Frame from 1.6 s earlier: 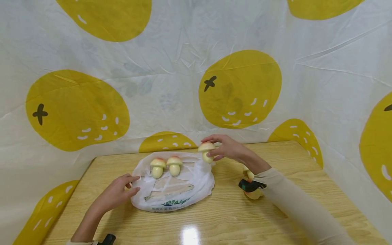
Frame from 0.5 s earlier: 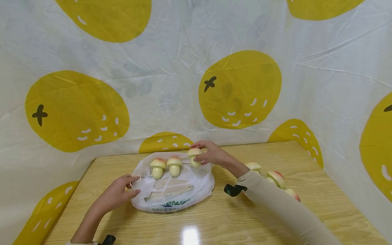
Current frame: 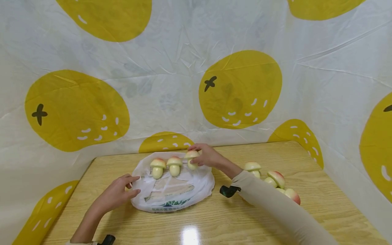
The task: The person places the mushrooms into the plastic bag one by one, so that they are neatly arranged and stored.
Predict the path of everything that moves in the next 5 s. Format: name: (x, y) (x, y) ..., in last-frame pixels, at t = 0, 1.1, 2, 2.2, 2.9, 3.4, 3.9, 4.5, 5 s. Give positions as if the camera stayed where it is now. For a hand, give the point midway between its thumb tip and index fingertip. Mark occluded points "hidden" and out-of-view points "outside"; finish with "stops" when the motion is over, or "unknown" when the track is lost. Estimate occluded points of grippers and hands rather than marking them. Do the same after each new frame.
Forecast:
right hand: (192, 158) (192, 162) (196, 159) (199, 158) (211, 154) (222, 153) (230, 154) (240, 157) (248, 160)

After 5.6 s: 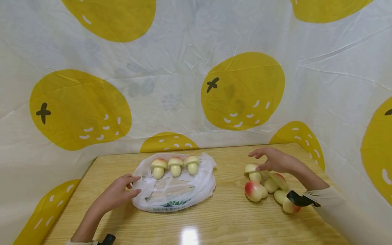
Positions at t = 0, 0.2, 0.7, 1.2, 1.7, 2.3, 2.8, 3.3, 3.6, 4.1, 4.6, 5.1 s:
cream toy mushroom with pale cap: (253, 172) (253, 172) (253, 172) (252, 171) (250, 171) (248, 172) (248, 170) (246, 167) (244, 164) (237, 162) (230, 161) (220, 159)
right hand: (256, 164) (258, 165) (258, 168) (256, 170) (253, 172) (250, 172) (250, 170) (247, 165) (245, 163) (238, 160) (230, 158) (221, 157)

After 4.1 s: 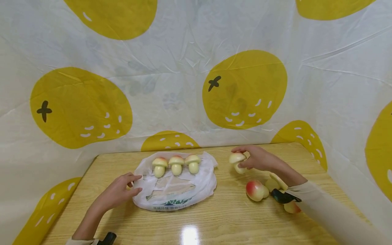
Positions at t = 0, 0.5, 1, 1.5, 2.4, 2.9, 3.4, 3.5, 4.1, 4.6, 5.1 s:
cream toy mushroom with pale cap: (238, 162) (231, 160) (221, 159) (216, 158) (209, 159) (207, 161) stops
right hand: (239, 160) (231, 158) (222, 157) (217, 156) (210, 156) (210, 158) (211, 158) (211, 159) (212, 159) (214, 158) (218, 157)

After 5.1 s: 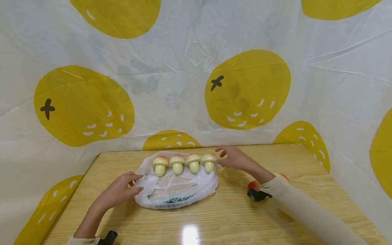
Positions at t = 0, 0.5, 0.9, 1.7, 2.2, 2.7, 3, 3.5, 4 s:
right hand: (220, 157) (227, 158) (238, 160) (250, 173) (257, 179) (262, 184) (261, 186) (261, 188) (258, 187)

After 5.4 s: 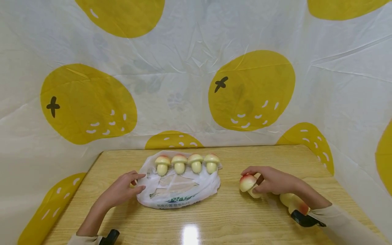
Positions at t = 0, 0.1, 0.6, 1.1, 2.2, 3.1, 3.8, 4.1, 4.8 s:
cream toy mushroom with red cap: (250, 186) (248, 183) (240, 176) (232, 168) (210, 163) (191, 166) (182, 167) (179, 169) (173, 174)
right hand: (251, 184) (249, 182) (242, 174) (235, 166) (212, 161) (193, 163) (184, 165) (180, 166) (173, 172)

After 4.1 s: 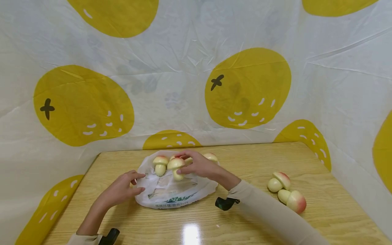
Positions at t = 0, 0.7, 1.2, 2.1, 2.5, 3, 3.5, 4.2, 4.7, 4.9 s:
cream toy mushroom with red cap: (177, 168) (170, 174) (162, 179) (157, 183) (158, 183) stops
right hand: (178, 165) (171, 171) (163, 176) (160, 179) (163, 179) (165, 178) (171, 176) (192, 173) (210, 174) (218, 174)

